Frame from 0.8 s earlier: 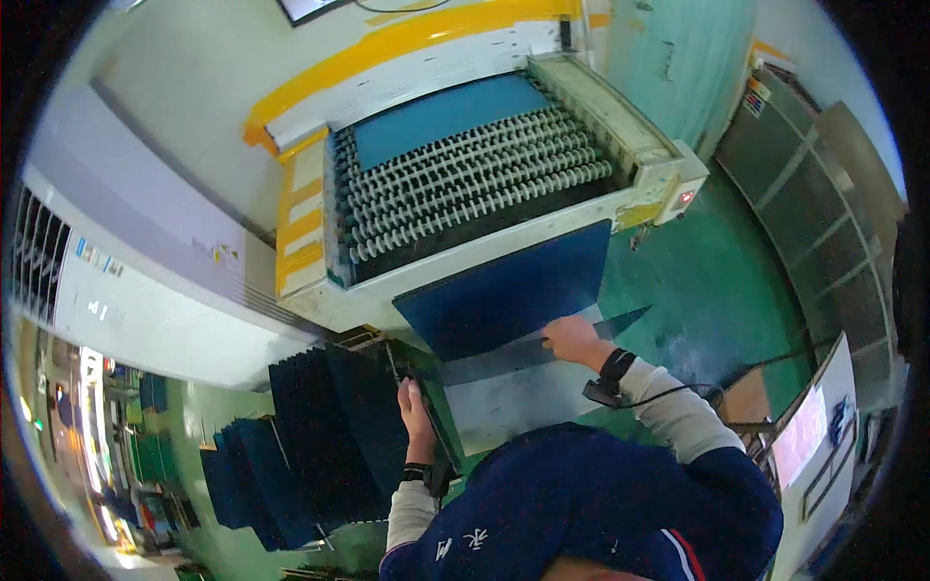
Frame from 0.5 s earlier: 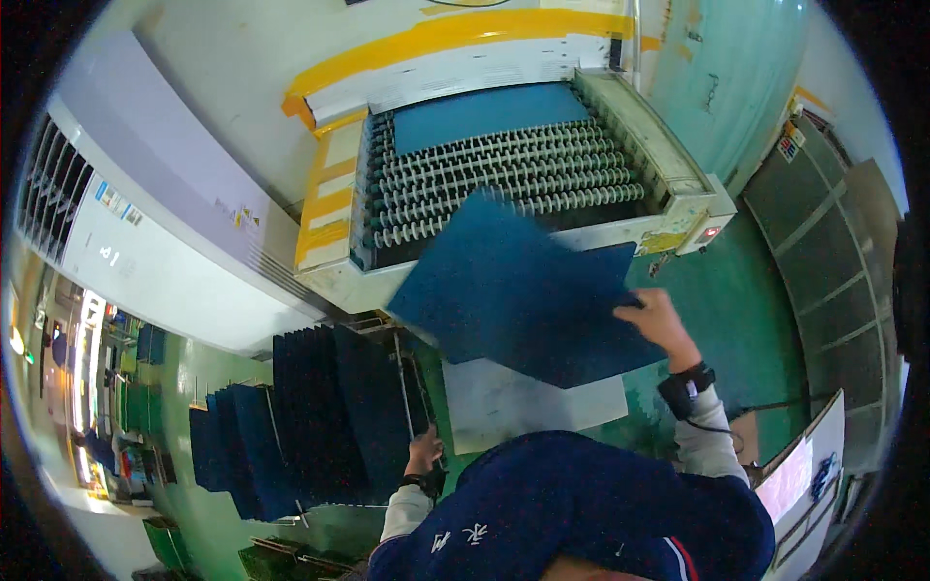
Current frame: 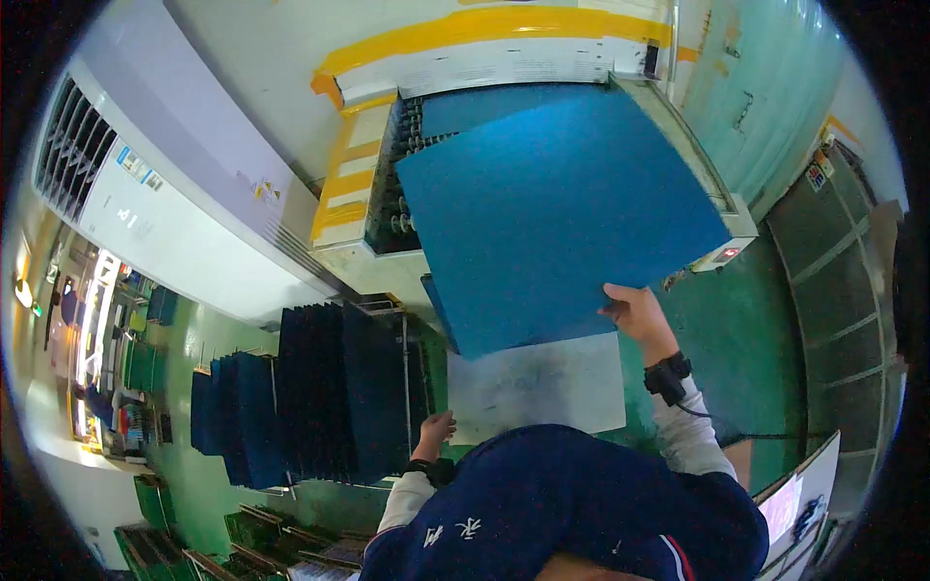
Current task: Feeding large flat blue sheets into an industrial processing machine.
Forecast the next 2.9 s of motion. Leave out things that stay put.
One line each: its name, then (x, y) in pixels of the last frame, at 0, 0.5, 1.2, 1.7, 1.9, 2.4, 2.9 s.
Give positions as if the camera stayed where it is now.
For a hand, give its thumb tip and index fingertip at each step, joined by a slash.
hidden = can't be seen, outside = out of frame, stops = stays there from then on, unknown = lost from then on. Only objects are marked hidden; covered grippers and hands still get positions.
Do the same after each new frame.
large flat blue sheet: (549, 211) (531, 191) (526, 181) (512, 190) (513, 182) stops
left hand: (448, 414)/(450, 420) (434, 437)/(437, 443) (440, 447)/(442, 451) (445, 449)/(448, 454) (446, 445)/(449, 452) (453, 442)/(457, 451) (447, 446)/(448, 454)
right hand: (609, 289)/(609, 286) (553, 253)/(551, 260) (544, 239)/(540, 252) (531, 252)/(527, 259) (534, 279)/(532, 266) stops

